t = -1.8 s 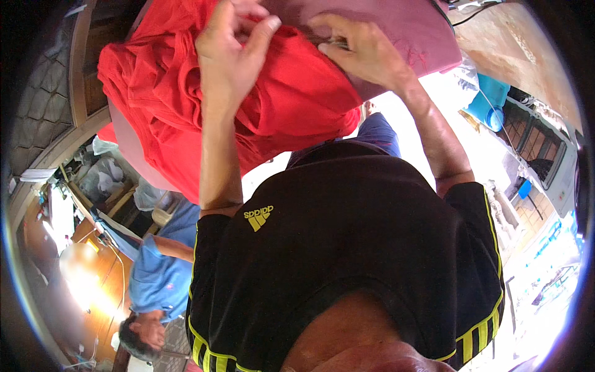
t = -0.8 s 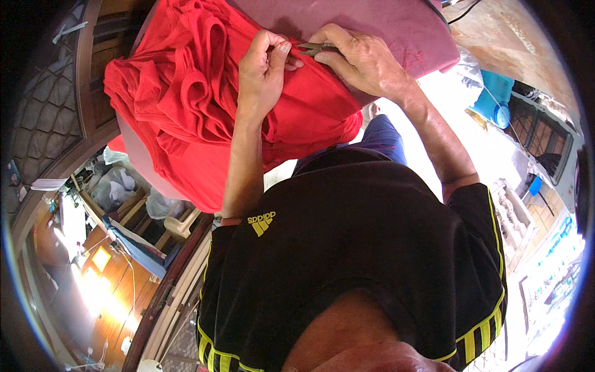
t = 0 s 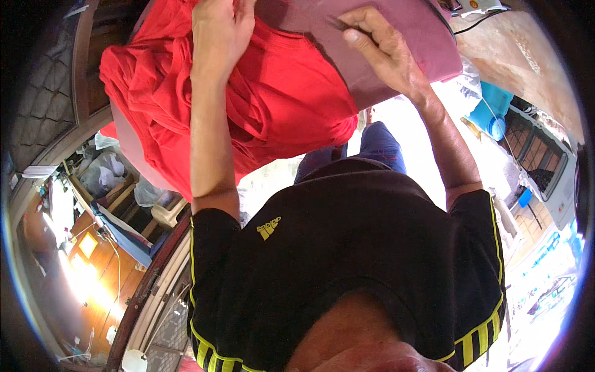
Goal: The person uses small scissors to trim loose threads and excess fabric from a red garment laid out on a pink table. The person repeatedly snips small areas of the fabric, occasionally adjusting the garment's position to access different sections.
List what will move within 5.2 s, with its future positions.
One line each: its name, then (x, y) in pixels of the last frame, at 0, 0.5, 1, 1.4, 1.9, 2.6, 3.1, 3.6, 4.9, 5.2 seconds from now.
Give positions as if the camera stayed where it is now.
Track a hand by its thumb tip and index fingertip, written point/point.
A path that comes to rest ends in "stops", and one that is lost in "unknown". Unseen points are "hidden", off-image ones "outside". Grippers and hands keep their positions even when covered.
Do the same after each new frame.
small metal thread snips: (342, 25) (324, 30) (291, 26) (324, 36) (310, 53) (299, 65) (303, 42) (326, 31) (315, 52) (307, 51)
red garment: (232, 84) (225, 87) (236, 104) (241, 106) (243, 100) (240, 100) (222, 101) (215, 97) (233, 110) (234, 111)
left hand: (263, 0)/outside (292, 65)/(278, 55) (279, 65)/(264, 56) (283, 59)/(272, 48) (272, 60)/(272, 55) (270, 62)/(271, 56) (258, 69)/(261, 68) (309, 135)/(306, 122) (295, 82)/(287, 75) (299, 82)/(292, 77)
right hand: (347, 38)/(342, 23) (313, 40)/(286, 25) (286, 33)/(278, 26) (312, 38)/(305, 24) (309, 60)/(305, 42) (305, 65)/(299, 54) (301, 51)/(294, 39) (317, 42)/(295, 29) (313, 64)/(291, 42) (311, 63)/(294, 42)

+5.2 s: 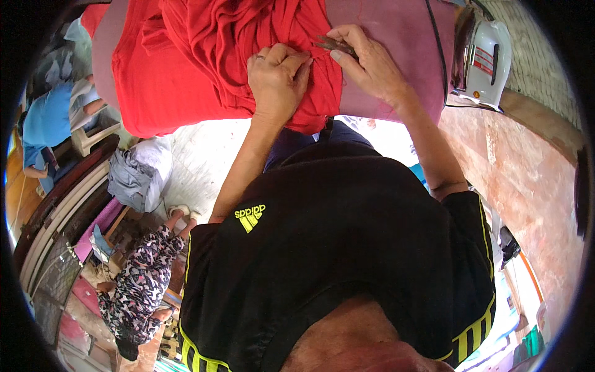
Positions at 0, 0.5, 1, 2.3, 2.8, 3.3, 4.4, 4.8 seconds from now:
small metal thread snips: (336, 46) (319, 55) (338, 50) (342, 17) (328, 39) (315, 39) (341, 39) (329, 37)
red garment: (242, 51) (239, 50) (237, 49) (234, 39) (233, 38) (233, 36) (236, 34) (238, 39)
left hand: (308, 64)/(306, 56) (298, 57)/(298, 51) (297, 60)/(298, 49) (311, 49)/(306, 39) (308, 42)/(304, 38) (298, 33)/(299, 33) (321, 56)/(308, 35) (314, 50)/(309, 40)
right hand: (331, 56)/(331, 33) (326, 61)/(322, 48) (330, 58)/(325, 37) (316, 23)/(317, 17) (327, 45)/(327, 34) (319, 43)/(322, 36) (323, 44)/(319, 40) (316, 41)/(317, 33)

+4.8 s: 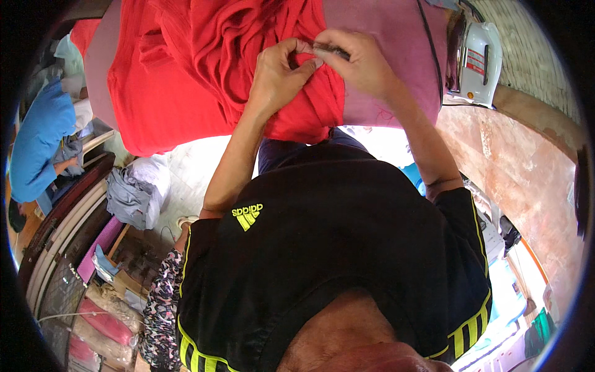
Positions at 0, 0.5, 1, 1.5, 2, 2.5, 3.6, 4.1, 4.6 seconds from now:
small metal thread snips: (330, 49) (321, 54) (348, 59) (379, 44) (316, 63) (343, 41) (318, 64) (324, 61) (326, 60)
red garment: (242, 54) (241, 59) (240, 58) (241, 60) (235, 62) stops
left hand: (316, 62)/(310, 52) (317, 61)/(310, 54) (304, 58)/(306, 53) (288, 61)/(298, 58) (293, 56)/(302, 49) (301, 67)/(301, 61) (299, 70)/(301, 58) (298, 68)/(303, 57) (288, 54)/(291, 51)
right hand: (319, 53)/(319, 45) (327, 59)/(327, 50) (331, 63)/(330, 49) (358, 44)/(361, 33) (299, 68)/(306, 55) (322, 45)/(324, 44) (318, 71)/(316, 62) (318, 67)/(315, 57) (323, 64)/(315, 51)

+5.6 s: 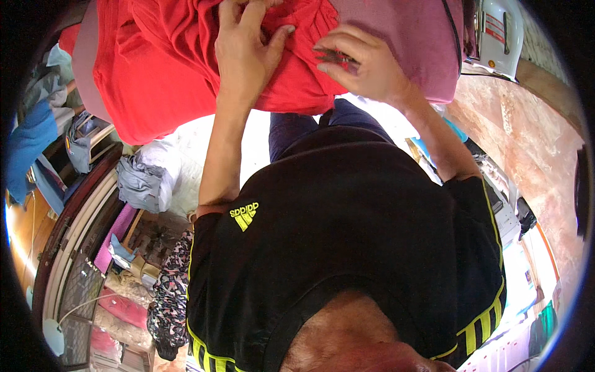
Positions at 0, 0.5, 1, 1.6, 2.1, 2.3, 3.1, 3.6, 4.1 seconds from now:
small metal thread snips: (335, 58) (357, 61) (328, 53) (307, 60) (343, 32) (348, 45) (321, 68) (345, 49) (362, 57)
left hand: (283, 19)/(274, 5) (321, 66)/(319, 53) (291, 47)/(291, 51) (282, 54)/(282, 61) (317, 67)/(304, 58) (306, 63)/(306, 57) (295, 72)/(290, 67) (316, 87)/(310, 86) (330, 103)/(317, 97)
right hand: (326, 59)/(318, 43) (342, 65)/(344, 40) (330, 62)/(328, 45) (313, 69)/(313, 54) (344, 40)/(337, 27) (342, 54)/(336, 39) (329, 75)/(326, 60) (342, 57)/(341, 41) (343, 63)/(346, 48)

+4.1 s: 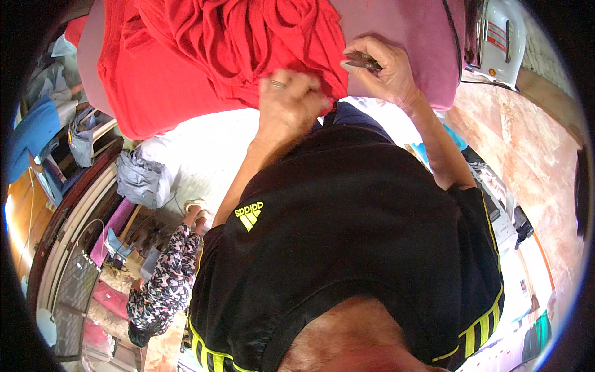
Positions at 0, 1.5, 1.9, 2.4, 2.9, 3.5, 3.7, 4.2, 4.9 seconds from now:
small metal thread snips: (363, 61) (423, 39) (314, 23) (345, 46) (350, 39) stops
red garment: (234, 48) (235, 46) (228, 40) (230, 38) (228, 36) (230, 37) (230, 37) (228, 38) (217, 36)
left hand: (329, 106)/(317, 100) (306, 71)/(308, 53) (298, 39)/(287, 24) (302, 62)/(302, 48) (303, 49)/(300, 39) (306, 50)/(298, 46) (306, 49)/(296, 45) (307, 50)/(297, 43) (290, 39)/(282, 36)
right hand: (344, 67)/(347, 52) (410, 33)/(415, 17) (316, 31)/(300, 14) (358, 43)/(333, 28) (351, 40)/(333, 28) (348, 39)/(331, 29) (345, 40)/(331, 29) (342, 40)/(328, 29) (312, 40)/(314, 14)

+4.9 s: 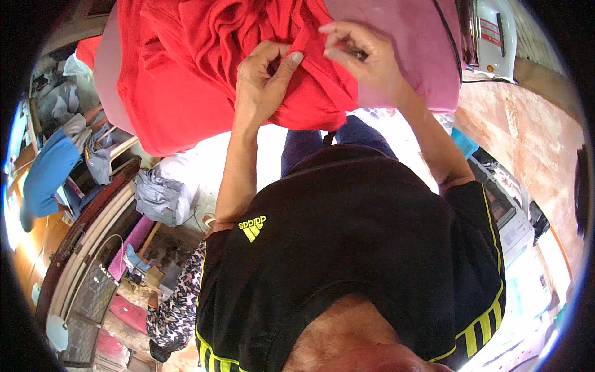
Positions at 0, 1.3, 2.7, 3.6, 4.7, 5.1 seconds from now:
small metal thread snips: (355, 53) (339, 38) (349, 30) (371, 32) (369, 53) (356, 48)
red garment: (234, 58) (233, 44) (243, 48) (249, 36) (254, 37) (258, 37)
left hand: (302, 58)/(294, 55) (260, 86)/(281, 74) (332, 20)/(339, 17) (339, 15)/(336, 7) (348, 37)/(345, 39) (354, 36)/(349, 38)
right hand: (322, 58)/(321, 33) (330, 39)/(333, 23) (352, 38)/(364, 32) (354, 30)/(362, 21) (368, 60)/(375, 49) (355, 52)/(362, 46)

